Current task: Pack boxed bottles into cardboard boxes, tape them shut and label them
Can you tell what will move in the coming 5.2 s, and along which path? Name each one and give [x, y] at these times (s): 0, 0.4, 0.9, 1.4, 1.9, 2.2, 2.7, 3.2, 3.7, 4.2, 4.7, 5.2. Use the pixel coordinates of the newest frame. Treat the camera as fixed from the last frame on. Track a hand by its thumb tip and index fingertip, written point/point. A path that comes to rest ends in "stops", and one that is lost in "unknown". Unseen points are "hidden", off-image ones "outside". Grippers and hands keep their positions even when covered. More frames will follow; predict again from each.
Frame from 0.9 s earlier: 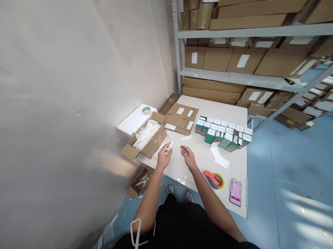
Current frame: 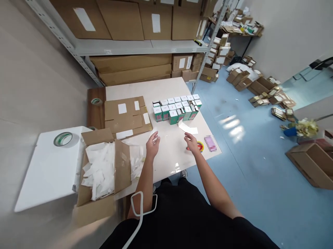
orange and blue tape dispenser with yellow roll: [198, 147] [196, 147] [195, 147] [177, 146] [159, 151] [156, 153] [134, 144] [74, 172] [61, 181] [55, 179] stops
left hand: [159, 137]/[158, 132] [168, 145]/[165, 140] [166, 163]/[162, 158] [169, 146]/[165, 140] [147, 146]/[148, 148] [130, 145]/[134, 144] [47, 200]/outside outside outside [66, 174]/[65, 163] [153, 132]/[153, 126] [177, 120]/[175, 116]
right hand: [185, 138]/[184, 133] [196, 151]/[195, 147] [194, 151]/[195, 149] [182, 152]/[181, 148] [164, 159]/[163, 153] [158, 160]/[159, 156] [133, 153]/[136, 147] [74, 183]/[77, 176] [58, 194]/[58, 184] [101, 157]/[96, 149] [173, 136]/[173, 131] [182, 125]/[181, 119]

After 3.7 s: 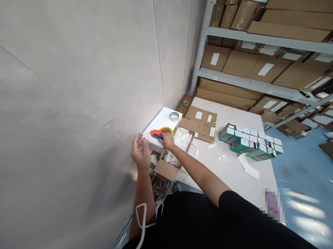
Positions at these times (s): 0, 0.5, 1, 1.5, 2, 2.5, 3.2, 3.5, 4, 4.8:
small green bottle box with white lid: [240, 145] [240, 145] [240, 145] [240, 145] [237, 144] [234, 150] [218, 162] stops
left hand: [145, 140]/[140, 133] [192, 131]/[190, 126] [242, 143]/[241, 138] [249, 147]/[247, 142] [238, 151]/[240, 143] [237, 154]/[237, 146] [219, 166]/[220, 159] [217, 167]/[219, 160] [221, 169]/[220, 157] unknown
right hand: [159, 139]/[161, 134] [193, 135]/[193, 129] [243, 158]/[244, 153] [252, 154]/[253, 149] [243, 152]/[242, 144] [239, 156]/[238, 149] [223, 172]/[222, 163] [224, 171]/[226, 162] [225, 174]/[224, 165] [221, 176]/[222, 163]

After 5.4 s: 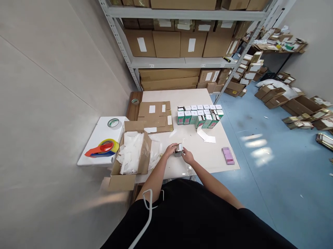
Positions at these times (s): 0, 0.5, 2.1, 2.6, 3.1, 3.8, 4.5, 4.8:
cream-white bottle: hidden [178, 148] [180, 130] [175, 130] [175, 127] [179, 131] [176, 125] [175, 124]
left hand: [177, 147]/[177, 144] [179, 155]/[177, 144] [179, 157]/[175, 143] [181, 128]/[167, 109] [175, 122]/[162, 105] [180, 122]/[159, 104] [180, 122]/[162, 106] [178, 121]/[161, 106]
right hand: [182, 154]/[182, 147] [181, 148]/[182, 151] [179, 127]/[181, 120] [175, 116]/[180, 109] [177, 137]/[175, 117] [177, 139]/[184, 117] [175, 140]/[184, 118] [174, 140]/[183, 118]

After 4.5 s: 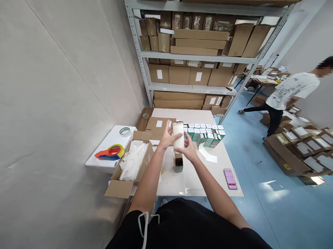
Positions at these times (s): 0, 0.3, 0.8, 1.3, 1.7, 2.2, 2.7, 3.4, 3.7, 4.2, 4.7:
cream-white bottle: [178, 136] [177, 135] [178, 136] [178, 147] [177, 154] [178, 160] [179, 163] hidden hidden hidden hidden
left hand: [181, 133]/[168, 120] [179, 132]/[167, 119] [180, 133]/[169, 120] [180, 140]/[178, 134] [178, 151]/[177, 145] [180, 162]/[179, 157] [174, 161]/[173, 159] [179, 170]/[179, 164] [178, 168]/[180, 164] [178, 171]/[180, 164] [179, 166]/[180, 161]
right hand: [175, 149]/[185, 131] [175, 149]/[184, 131] [175, 148]/[185, 130] [178, 157]/[183, 142] [182, 169]/[180, 162] [184, 169]/[181, 163] [184, 170]/[181, 163] [184, 169]/[184, 163] [184, 172]/[182, 165] stops

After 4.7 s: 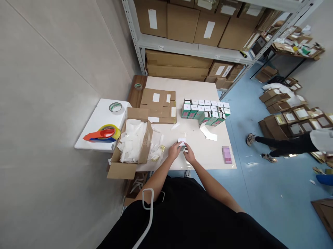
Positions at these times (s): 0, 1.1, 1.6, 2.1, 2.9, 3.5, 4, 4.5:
orange and blue tape dispenser with yellow roll: [103, 134] [103, 134] [103, 134] [105, 137] [139, 125] [208, 142] [215, 157] [216, 157]
small green bottle box with white lid: [182, 144] hidden [172, 135] stops
left hand: [181, 147]/[183, 142] [153, 124]/[151, 121] unknown

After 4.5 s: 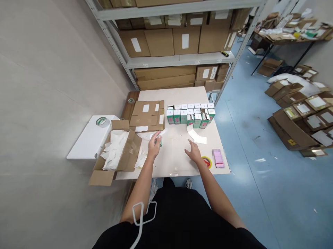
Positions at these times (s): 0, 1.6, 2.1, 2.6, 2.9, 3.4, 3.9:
flattened cardboard box with white labels: [147, 113] [145, 114] [145, 114] [149, 101] [152, 97] [161, 101] [169, 132]
left hand: [160, 136]/[161, 132] [134, 125]/[135, 123] [134, 126]/[134, 123] [133, 118]/[133, 117] [129, 113]/[129, 110] [138, 123]/[136, 119] [150, 149]/[149, 144]

